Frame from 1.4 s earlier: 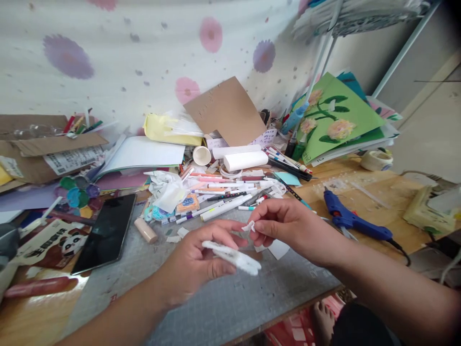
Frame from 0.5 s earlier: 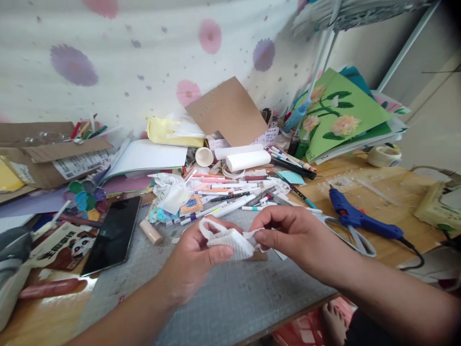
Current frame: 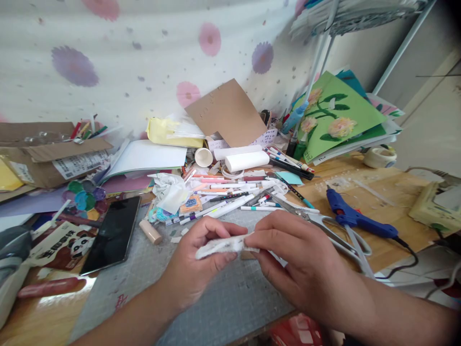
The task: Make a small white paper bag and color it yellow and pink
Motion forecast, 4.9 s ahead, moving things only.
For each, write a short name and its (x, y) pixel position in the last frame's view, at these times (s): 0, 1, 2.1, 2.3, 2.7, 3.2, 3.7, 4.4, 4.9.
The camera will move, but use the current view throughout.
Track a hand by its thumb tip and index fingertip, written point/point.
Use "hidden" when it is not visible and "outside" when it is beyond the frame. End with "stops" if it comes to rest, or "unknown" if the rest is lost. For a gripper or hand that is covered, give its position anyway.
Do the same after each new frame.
small white paper bag: (222, 247) (213, 246) (213, 223) (223, 233) (233, 252) (233, 258) (245, 286) (221, 235) (225, 239)
small white paper strip: (247, 243) (242, 253) hidden hidden (249, 242) (254, 236) (249, 257) hidden hidden
blue hot glue gun: (354, 215) (354, 215) (345, 210) (354, 216) (354, 216) (354, 216) (354, 216) (369, 219) (383, 223)
left hand: (237, 250)/(229, 243) (230, 246)/(219, 244) (221, 225)/(214, 222) (229, 237)/(224, 233) (240, 264)/(233, 251) (242, 269)/(235, 259) (240, 290)/(246, 284) (231, 239)/(224, 233) (233, 250)/(222, 241)
right hand: (261, 251)/(244, 251) (251, 264)/(231, 254) (357, 216)/(345, 201) (307, 237)/(297, 220) (258, 227)/(268, 236) (253, 235)/(263, 242) (246, 250)/(254, 254) unknown

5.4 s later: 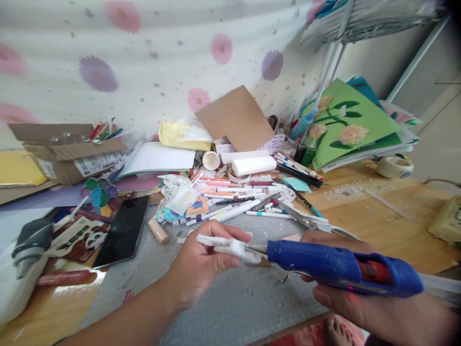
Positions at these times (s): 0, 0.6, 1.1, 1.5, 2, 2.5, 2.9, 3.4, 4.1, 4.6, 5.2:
small white paper bag: (232, 248) (234, 251) (236, 253) (235, 249) (229, 239) (224, 242) (228, 259) (236, 242) (232, 245) (230, 235) (226, 229)
small white paper strip: hidden hidden hidden hidden hidden (249, 228) (260, 237) (271, 252) (251, 253) (241, 240) (234, 232)
blue hot glue gun: (342, 268) (339, 275) (346, 282) (352, 287) (362, 193) (360, 211) (371, 224) stops
wooden craft stick: (290, 238) (290, 238) (290, 238) (290, 238) (290, 238) (290, 238) (290, 238) (290, 238) (290, 238) (290, 238) (263, 248)
left hand: (245, 260)/(233, 248) (246, 264)/(232, 253) (244, 270)/(231, 253) (242, 263)/(232, 251) (234, 240)/(227, 234) (222, 236)/(232, 225) (225, 252)/(234, 238) (238, 250)/(233, 240) (241, 252)/(235, 245) (238, 238)/(228, 235) (233, 236)/(225, 223)
right hand: (316, 285)/(301, 265) (312, 287)/(293, 288) (316, 289)/(301, 299) (321, 289)/(315, 300) (351, 209)/(348, 208) (364, 220)/(360, 209) (288, 239)/(272, 223) (271, 245)/(277, 246) (251, 248)/(264, 242) (278, 234)/(275, 240) (278, 241)/(279, 246)

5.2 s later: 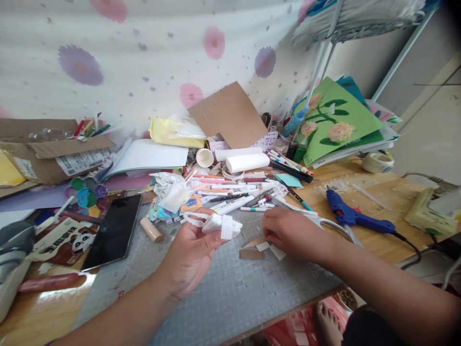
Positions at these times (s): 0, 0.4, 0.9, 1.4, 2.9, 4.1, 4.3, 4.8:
small white paper bag: (218, 225) (217, 226) (215, 235) (216, 237) (221, 249) (228, 242) (244, 255) (225, 228)
small white paper strip: (227, 228) (227, 227) (232, 239) (236, 244) hidden (240, 227) (248, 229) hidden
wooden craft stick: (255, 242) (280, 201) hidden (274, 231) (252, 226) (255, 224) (260, 221) (278, 218)
left hand: (225, 231)/(218, 219) (225, 231)/(218, 220) (232, 244)/(229, 226) (232, 245)/(231, 231) (235, 247)/(231, 232) (233, 234)/(232, 226) (228, 233)/(233, 228) (229, 224)/(226, 219)
right hand: (270, 235)/(270, 240) (285, 207)/(275, 203) (283, 239)/(272, 231) (272, 241)/(260, 232) (240, 240)/(247, 248) (233, 246)/(248, 243) (245, 252)/(258, 248) (281, 231)/(276, 231)

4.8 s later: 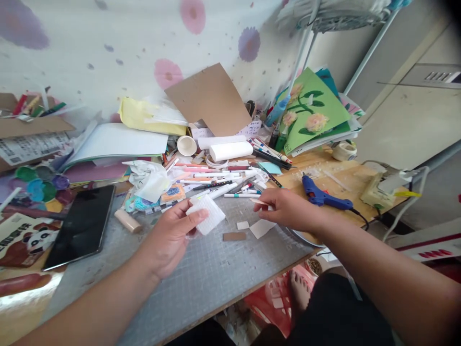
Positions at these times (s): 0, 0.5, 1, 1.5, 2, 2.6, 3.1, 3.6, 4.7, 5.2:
small white paper bag: (207, 214) (189, 199) (182, 195) (171, 195) (210, 225) (196, 210) stops
blue hot glue gun: (322, 197) (322, 197) (322, 197) (322, 197) (322, 197) (322, 197) (324, 189) (285, 225) (256, 239) (254, 244)
wooden craft stick: (258, 202) (245, 206) (234, 198) (217, 199) (243, 207) (263, 201) stops
small white paper strip: hidden (205, 214) (205, 214) (205, 214) (225, 216) (213, 208) (211, 212) (204, 218) hidden hidden
left hand: (211, 209)/(209, 205) (190, 195)/(188, 192) (188, 192)/(182, 188) (177, 189)/(173, 185) (211, 214)/(221, 209) (192, 204)/(194, 203) (190, 204)/(193, 201) stops
right hand: (261, 214)/(256, 215) (252, 220)/(253, 222) (232, 207)/(232, 211) (211, 209)/(215, 208) (236, 228)/(239, 231) (313, 180)/(301, 174) (336, 199)/(326, 185) (257, 240)/(250, 229) (241, 247)/(243, 253) (240, 248)/(251, 261)

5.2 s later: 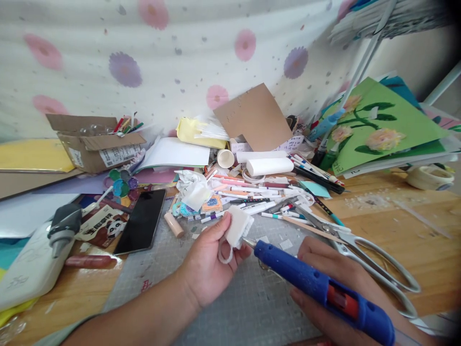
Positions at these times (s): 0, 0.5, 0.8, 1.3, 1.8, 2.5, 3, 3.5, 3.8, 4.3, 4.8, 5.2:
small white paper bag: (238, 227) (240, 228) (245, 231) (236, 227) (238, 227) (239, 226) (243, 227) (246, 228) (244, 226) (237, 212) stops
blue hot glue gun: (321, 288) (328, 283) (333, 279) (413, 204) (417, 238) stops
wooden craft stick: (311, 229) (311, 229) (311, 229) (311, 229) (311, 229) (311, 229) (311, 229) (311, 229) (311, 229) (311, 229) (296, 220) (321, 222)
small white paper strip: hidden hidden hidden (250, 239) (255, 237) (264, 237) (263, 239) (263, 229) (264, 235) (257, 215) (251, 218) (257, 222)
left hand: (230, 215)/(237, 215) (235, 216)/(240, 217) (245, 221)/(244, 222) (232, 219)/(236, 216) (229, 215)/(239, 216) (230, 214)/(242, 215) (247, 224)/(250, 226) (250, 227)/(251, 225) (250, 226)/(247, 224) (242, 220)/(233, 217) (239, 215)/(232, 214) (239, 216)/(234, 217)

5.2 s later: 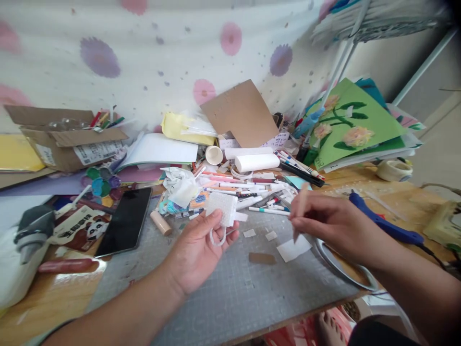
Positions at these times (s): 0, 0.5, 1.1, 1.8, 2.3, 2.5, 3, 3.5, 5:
small white paper bag: (221, 210) (223, 216) (225, 216) (226, 217) (226, 218) (226, 218) (225, 216) (225, 217) (233, 224)
wooden craft stick: (299, 214) (310, 238) (298, 248) (298, 256) (296, 243) (313, 242) (292, 250) (299, 247) (346, 222)
small white paper strip: (241, 217) (244, 235) hidden hidden hidden hidden hidden hidden hidden
left hand: (224, 213)/(219, 214) (228, 217)/(227, 216) (230, 218)/(232, 217) (232, 219)/(232, 216) (233, 221)/(234, 218) (232, 220)/(233, 218) (232, 219)/(231, 216) (232, 220)/(233, 217) (239, 229)/(237, 217)
right hand: (288, 220)/(293, 231) (283, 237)/(284, 239) (274, 243)/(273, 240) (277, 250)/(270, 247) (275, 238)/(275, 238) (285, 237)/(284, 235) (273, 244)/(269, 245) (279, 242)/(277, 246) (324, 219)/(309, 210)

